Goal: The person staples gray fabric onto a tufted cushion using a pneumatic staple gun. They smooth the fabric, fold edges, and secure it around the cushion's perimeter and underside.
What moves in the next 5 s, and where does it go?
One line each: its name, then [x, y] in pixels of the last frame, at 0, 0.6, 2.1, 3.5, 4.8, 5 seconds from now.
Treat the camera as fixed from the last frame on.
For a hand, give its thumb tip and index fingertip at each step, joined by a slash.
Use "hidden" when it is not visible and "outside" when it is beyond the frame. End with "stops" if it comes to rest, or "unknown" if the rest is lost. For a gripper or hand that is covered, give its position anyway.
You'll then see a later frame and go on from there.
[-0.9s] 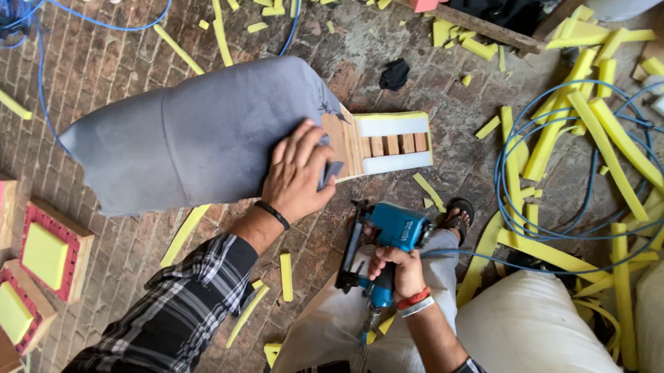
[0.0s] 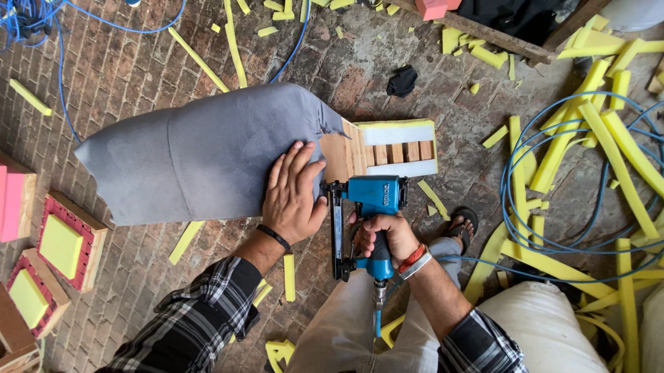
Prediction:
gray fabric-covered wooden cushion frame: [220, 155] [198, 156] [204, 152] [115, 266] [113, 273] [120, 272]
blue pneumatic staple gun: [371, 216] [420, 179] hidden hidden hidden hidden
left hand: [320, 197]/[319, 160] [307, 182]/[298, 153] [147, 120]/[154, 124] [167, 240]/[145, 237] [190, 240]/[130, 251] [192, 238]/[130, 248]
right hand: [369, 223]/[351, 218] [410, 176]/[410, 181] [277, 176]/[329, 149] [115, 246]/[96, 242] [162, 224]/[174, 219] [175, 222]/[192, 215]

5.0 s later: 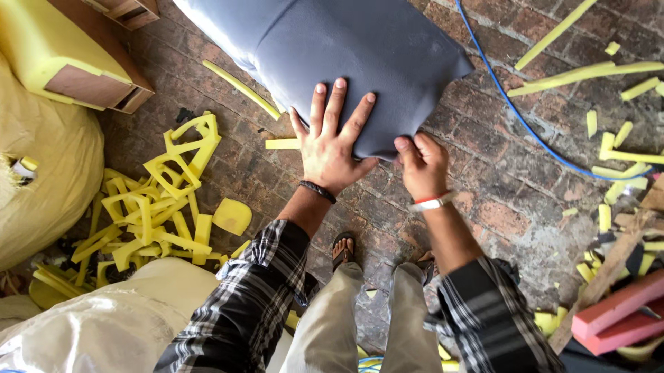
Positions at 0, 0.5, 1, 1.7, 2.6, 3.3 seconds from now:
gray fabric-covered wooden cushion frame: [330, 57] [320, 34] [304, 42] [317, 49] [323, 38] [323, 38]
blue pneumatic staple gun: hidden hidden hidden [554, 352] [410, 169] [404, 177]
left hand: [374, 158]/[373, 96] [397, 143]/[377, 69] [370, 131]/[353, 64] [377, 147]/[360, 73] [363, 153]/[374, 80] [359, 148]/[366, 86]
right hand: [397, 136]/[402, 152] [391, 135]/[383, 140] outside [530, 352]/[561, 342] [398, 185]/[413, 163] [393, 189]/[401, 174]

